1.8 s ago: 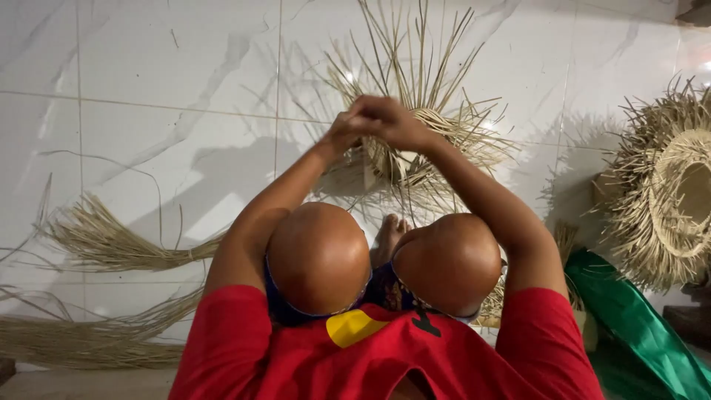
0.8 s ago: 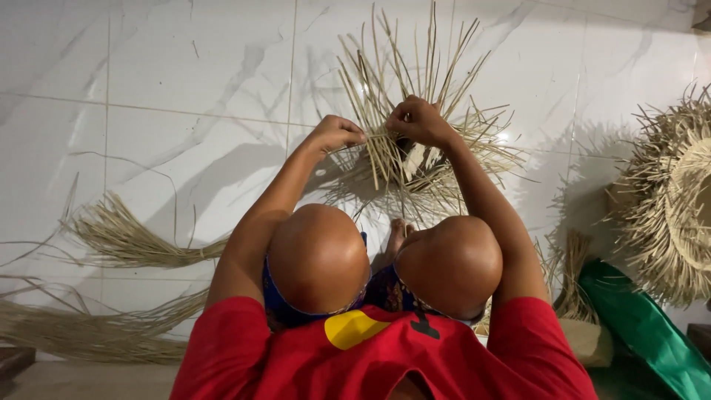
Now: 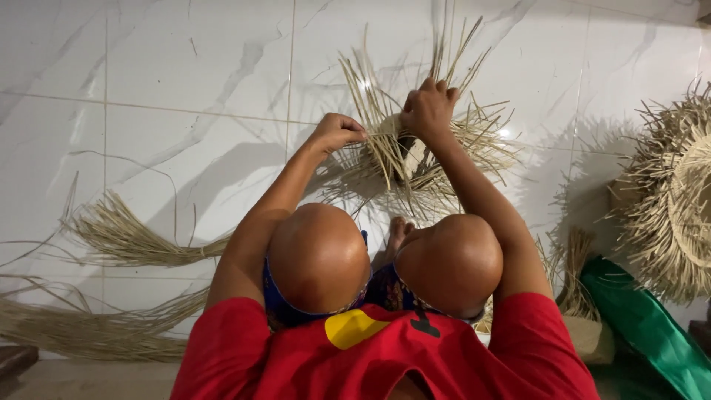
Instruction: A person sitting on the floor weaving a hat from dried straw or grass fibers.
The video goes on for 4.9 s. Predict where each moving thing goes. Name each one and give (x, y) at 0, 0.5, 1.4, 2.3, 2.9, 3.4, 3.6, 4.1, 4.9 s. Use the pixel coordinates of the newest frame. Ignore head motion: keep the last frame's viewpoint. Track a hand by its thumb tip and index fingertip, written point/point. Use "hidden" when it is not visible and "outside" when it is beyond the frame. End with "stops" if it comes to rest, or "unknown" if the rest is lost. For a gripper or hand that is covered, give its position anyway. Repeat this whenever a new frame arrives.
right hand: (405, 110)/(411, 111) (392, 173)/(410, 125) (393, 161)/(391, 124) (373, 127)/(379, 123) (362, 137)/(369, 137) (370, 124)/(377, 122) (368, 143)/(372, 141) (376, 135)/(381, 130) (379, 130)/(383, 136)

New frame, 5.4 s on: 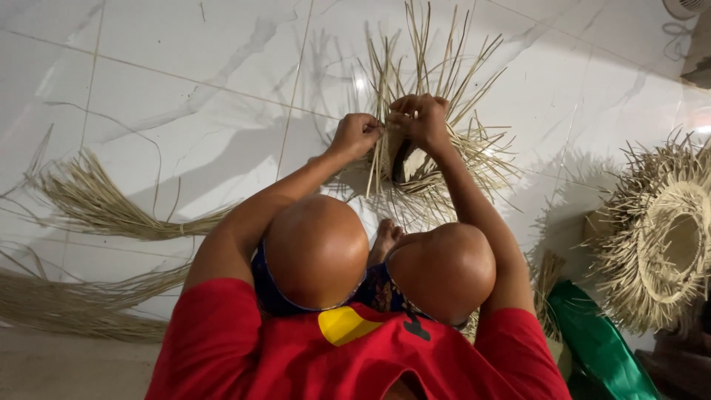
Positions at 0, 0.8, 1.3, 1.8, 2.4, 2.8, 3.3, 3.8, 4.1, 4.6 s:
left hand: (381, 133)/(381, 130) (382, 128)/(378, 134) (390, 129)/(380, 133) (386, 126)/(384, 133) (391, 126)/(383, 133) (392, 119)/(372, 138) (396, 117)/(372, 137) (392, 121)/(372, 135) stops
right hand: (389, 119)/(397, 118) (390, 129)/(392, 130) (389, 128)/(398, 123) (395, 121)/(400, 115) (399, 138)/(403, 131) (399, 135)/(404, 132) (391, 135)/(393, 123) (399, 132)/(396, 130) (397, 134)/(397, 132) (393, 122)/(399, 120)

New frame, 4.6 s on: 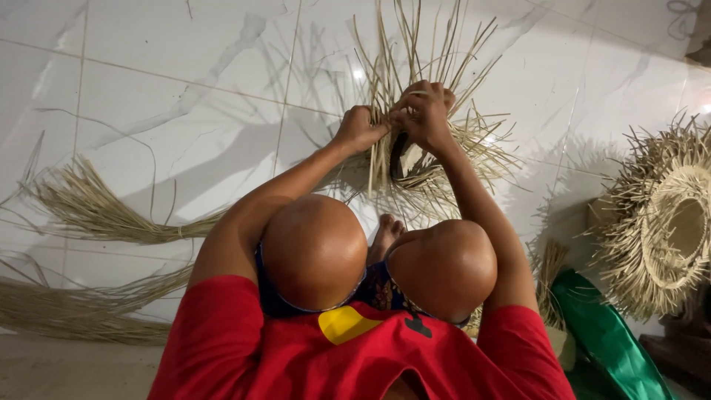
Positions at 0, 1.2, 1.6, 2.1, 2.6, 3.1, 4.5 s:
left hand: (388, 120)/(371, 136) (391, 128)/(385, 127) (396, 125)/(389, 129) (392, 124)/(382, 126) (397, 125)/(385, 128) (402, 130)/(391, 135) (410, 123)/(398, 127)
right hand: (390, 116)/(395, 114) (397, 119)/(404, 115) (395, 123)/(400, 120) (394, 115)/(403, 112) (405, 134)/(409, 127) (392, 118)/(404, 117) (415, 125)/(417, 128)

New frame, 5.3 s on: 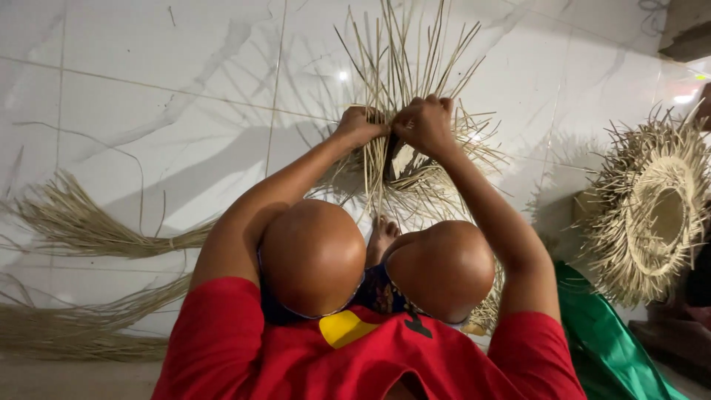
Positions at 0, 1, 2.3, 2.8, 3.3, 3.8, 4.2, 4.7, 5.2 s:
left hand: (393, 127)/(381, 128) (341, 121)/(347, 128) (353, 130)/(354, 128) (353, 129)/(353, 129) (354, 129)/(355, 127) (355, 130)/(358, 128) stops
right hand: (393, 127)/(400, 129) (312, 141)/(300, 141) (383, 117)/(393, 116) (363, 129)/(369, 122) (364, 126)/(369, 121) (370, 131)/(373, 119) (361, 129)/(370, 130) (364, 137)/(371, 133) (363, 126)/(376, 122)

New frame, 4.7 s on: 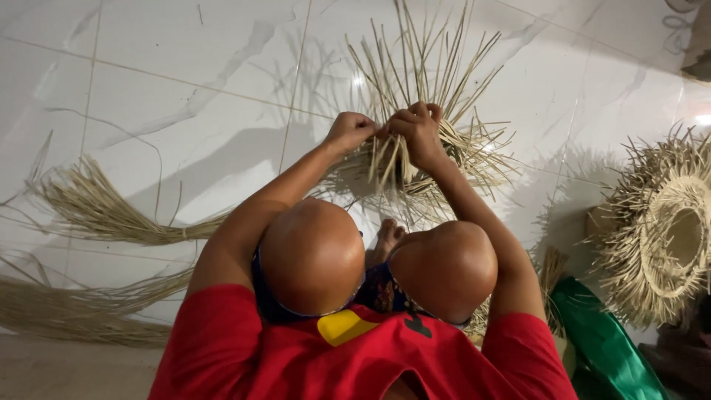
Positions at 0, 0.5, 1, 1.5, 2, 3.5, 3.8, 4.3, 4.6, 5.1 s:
left hand: (376, 130)/(375, 132) (377, 131)/(376, 128) (380, 131)/(381, 129) (383, 128)/(379, 134) (385, 126)/(377, 137) (386, 126)/(373, 137) (388, 127)/(379, 138) (389, 127)/(376, 137) (393, 131)/(385, 138) (402, 128)/(384, 137)
right hand: (381, 139)/(388, 135) (381, 127)/(394, 124) (387, 118)/(396, 120) (389, 131)/(394, 128) (392, 130)/(391, 137) (393, 131)/(400, 127) (394, 131)/(399, 127) (396, 121)/(406, 118) (396, 137)/(399, 137) (404, 141)/(411, 138)

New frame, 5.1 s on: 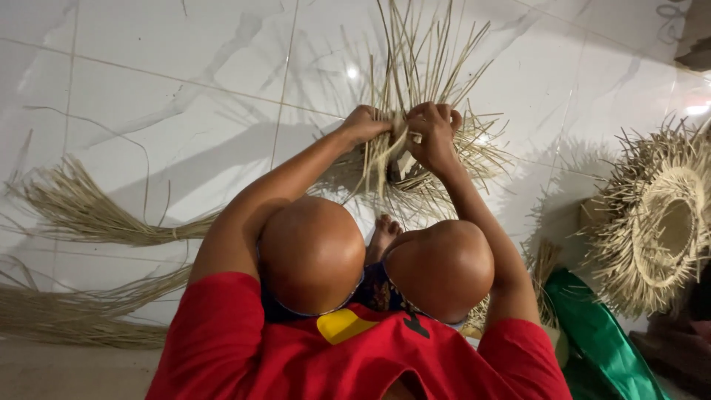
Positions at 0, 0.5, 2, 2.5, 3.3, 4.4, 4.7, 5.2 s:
partly woven straw hat: (409, 146) (413, 150) (410, 147) (413, 149) (413, 147) (446, 146) (450, 143) (419, 141)
left hand: (401, 125)/(383, 134) (384, 136)/(384, 131) (397, 128)/(382, 132) (407, 128)/(390, 128) (401, 130)/(385, 131) (392, 126)/(394, 128) (372, 127)/(382, 130) (383, 125)/(380, 119)
right hand: (403, 138)/(410, 135) (398, 112)/(405, 110) (402, 119)/(412, 119) (414, 135)/(417, 138) (431, 79)/(433, 78) (357, 136)/(357, 126) (365, 134)/(359, 135) (427, 159)/(404, 113)

